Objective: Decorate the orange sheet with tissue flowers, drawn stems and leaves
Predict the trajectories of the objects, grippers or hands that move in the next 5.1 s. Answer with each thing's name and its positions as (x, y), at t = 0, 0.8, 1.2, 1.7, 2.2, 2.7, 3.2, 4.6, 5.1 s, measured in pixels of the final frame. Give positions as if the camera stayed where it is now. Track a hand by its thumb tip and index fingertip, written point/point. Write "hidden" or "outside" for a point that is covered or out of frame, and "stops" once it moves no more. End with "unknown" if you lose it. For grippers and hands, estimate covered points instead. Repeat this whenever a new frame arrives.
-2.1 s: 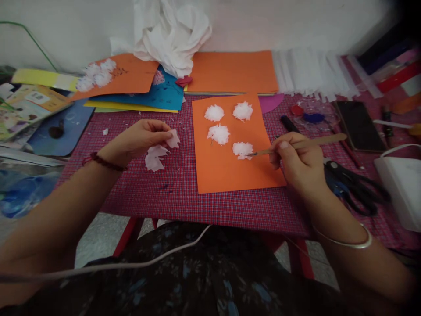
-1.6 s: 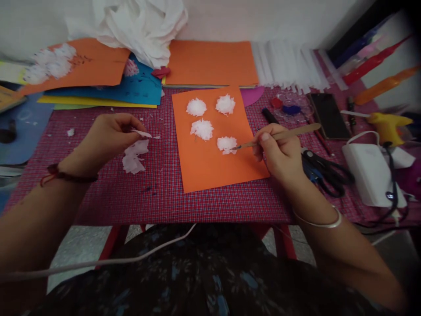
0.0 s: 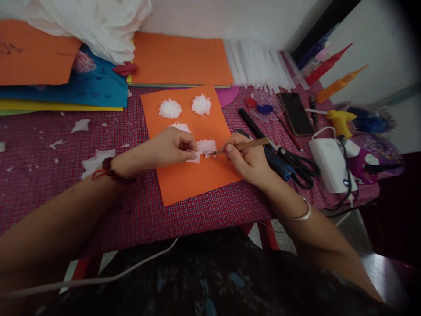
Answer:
wooden-handled craft tool: (238, 147) (249, 150) (228, 171) (222, 166) (256, 148) (248, 147) (251, 146) (253, 144) (238, 152)
small white tissue square: (194, 157) (205, 156) (204, 153) (205, 153) hidden hidden hidden hidden hidden
small white tissue square: hidden hidden hidden hidden hidden (100, 163) (101, 161) (191, 156) (191, 153)
left hand: (196, 157)/(192, 158) (202, 155)/(203, 155) (200, 151)/(200, 150) (199, 149)/(197, 151) (125, 111)/(124, 125) (107, 169)/(106, 160) (105, 160)/(100, 164) (190, 158)/(191, 161) (187, 159)/(193, 149)
right hand: (225, 146)/(223, 156) (232, 147)/(227, 157) (215, 165)/(212, 170) (219, 168)/(216, 174) (234, 147)/(230, 157) (228, 146)/(226, 155) (231, 145)/(229, 154) (233, 142)/(229, 152) (221, 151)/(220, 160)

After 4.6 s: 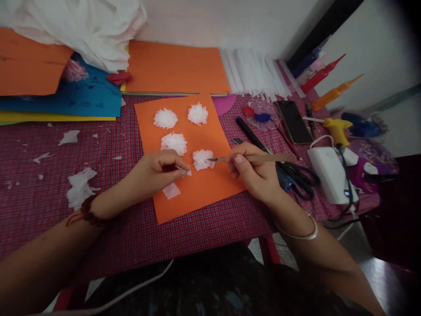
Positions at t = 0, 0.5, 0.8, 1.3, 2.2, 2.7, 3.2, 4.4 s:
wooden-handled craft tool: (253, 159) (236, 166) (234, 167) (234, 171) (247, 175) (233, 176) (268, 154) (240, 153)
small white tissue square: (187, 170) (187, 166) (187, 169) (191, 162) (206, 161) (201, 164) hidden hidden
small white tissue square: (171, 190) (171, 190) (171, 190) (171, 190) (171, 190) (171, 190) (171, 190) (194, 164)
left hand: (187, 171)/(187, 174) (183, 172)/(189, 161) (189, 165)/(183, 170) (193, 163)/(191, 157) (201, 160)/(210, 151) (198, 147)/(202, 143) (199, 150)/(199, 152) (195, 167)/(191, 163)
right hand: (232, 157)/(227, 166) (219, 166)/(218, 174) (217, 168)/(217, 176) (217, 173)/(213, 178) (225, 173)/(222, 179) (216, 172)/(212, 175) (244, 149)/(238, 161) (223, 150)/(221, 160)

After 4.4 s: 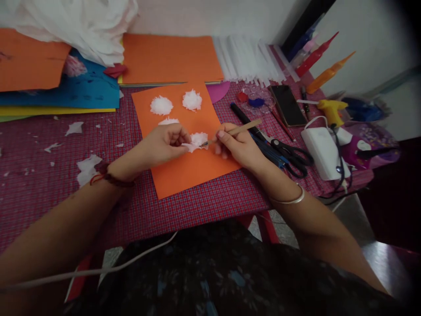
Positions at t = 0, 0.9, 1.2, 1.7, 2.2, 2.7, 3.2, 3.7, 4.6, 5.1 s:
wooden-handled craft tool: (232, 133) (240, 127) (235, 133) (213, 165) (214, 173) (228, 159) (237, 142) (239, 138) (225, 152) (227, 139)
small white tissue square: (190, 147) (201, 154) (201, 151) (198, 149) hidden hidden hidden hidden hidden hidden
left hand: (191, 149)/(187, 146) (198, 152)/(194, 156) (194, 150)/(193, 154) (182, 141)/(181, 141) (185, 145)/(184, 146) (189, 147)/(187, 149) (176, 138)/(176, 138) (152, 175)/(154, 179) (172, 166)/(176, 170) (167, 197)/(179, 196)
right hand: (215, 130)/(216, 142) (224, 118)/(223, 135) (217, 130)/(219, 144) (208, 161)/(209, 166) (207, 169)/(207, 169) (211, 158)/(211, 164) (218, 141)/(219, 151) (220, 138)/(220, 148) (208, 154)/(208, 161) (212, 137)/(216, 148)

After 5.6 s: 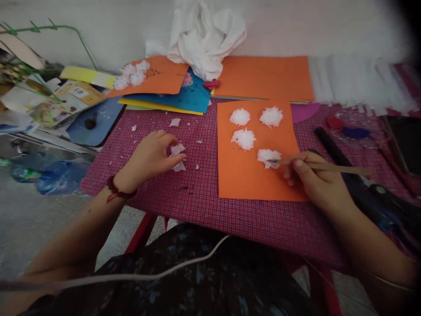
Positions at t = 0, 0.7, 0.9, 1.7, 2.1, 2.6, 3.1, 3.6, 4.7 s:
wooden-handled craft tool: (317, 166) (316, 163) (318, 164) (313, 178) (289, 186) (278, 195) (360, 163) (338, 159) (332, 150)
small white tissue square: (177, 149) (229, 155) (256, 168) (264, 164) (266, 161) hidden hidden hidden hidden
left hand: (183, 154)/(177, 150) (232, 155)/(231, 156) (257, 167)/(252, 168) (263, 159)/(265, 162) (260, 147)/(264, 152) (262, 156)/(262, 154) (266, 153)/(262, 157) (271, 173)/(267, 175) (169, 160)/(164, 161)
right hand: (291, 160)/(288, 170) (296, 157)/(289, 167) (297, 156)/(291, 166) (289, 169)/(285, 179) (278, 179)/(273, 184) (271, 182)/(269, 186) (336, 152)/(321, 164) (313, 150)/(305, 166) (298, 152)/(297, 158)

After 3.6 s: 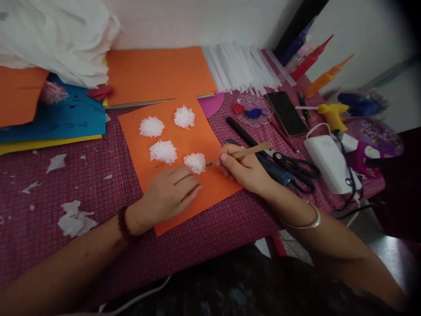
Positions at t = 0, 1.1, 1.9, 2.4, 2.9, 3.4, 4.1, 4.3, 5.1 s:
wooden-handled craft tool: (239, 154) (233, 147) (233, 146) (232, 146) (231, 140) (232, 135) (234, 144) (231, 146) (243, 143)
small white tissue square: hidden hidden (85, 203) (128, 194) (179, 200) (209, 171) (201, 168) hidden hidden
left hand: (198, 185)/(197, 187) (52, 236)/(51, 237) (80, 203)/(78, 197) (127, 193)/(134, 188) (177, 198)/(181, 197) (205, 170)/(203, 172) (195, 180)/(195, 183) (196, 195)/(196, 193) (194, 199)/(196, 197)
right hand: (218, 154)/(221, 167) (209, 159)/(213, 161) (208, 159)/(213, 161) (209, 159)/(214, 162) (208, 151)/(213, 156) (212, 146)/(215, 150) (216, 153)/(218, 158) (215, 155)/(216, 159) (224, 145)/(225, 151)

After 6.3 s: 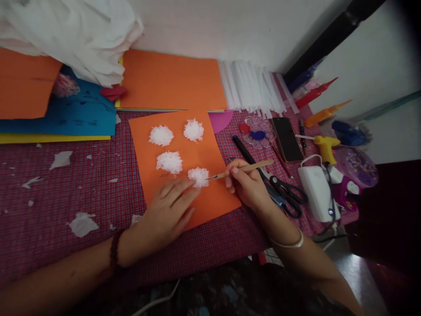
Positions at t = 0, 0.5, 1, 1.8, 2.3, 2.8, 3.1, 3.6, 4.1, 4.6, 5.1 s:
wooden-handled craft tool: (240, 170) (237, 175) (243, 167) (248, 173) (243, 187) (211, 230) (207, 231) (210, 234) (211, 237) (213, 232) (212, 238)
small white tissue square: (136, 219) (136, 219) (136, 219) (136, 219) (142, 214) (72, 227) hidden hidden hidden hidden hidden
ragged white tissue piece: (83, 224) (83, 224) (83, 224) (83, 224) (83, 224) (83, 224) (82, 224) outside hidden hidden hidden
left hand: (190, 205)/(200, 190) (190, 205)/(201, 182) (193, 197)/(201, 173) (107, 168)/(112, 157) (144, 228)/(147, 222) (67, 244)/(65, 238) (82, 232)/(93, 221) (8, 177)/(6, 178) (48, 164)/(43, 162) (58, 202)/(69, 200) (83, 221)/(88, 224)
right hand: (229, 166)/(228, 175) (224, 174)/(216, 173) (233, 166)/(227, 166) (236, 169)/(231, 172) (222, 185)/(220, 181) (196, 232)/(199, 229) (196, 233)/(197, 230) (195, 238)/(197, 233) (196, 240)/(197, 236) (199, 234)/(199, 234) (197, 241)/(199, 239)

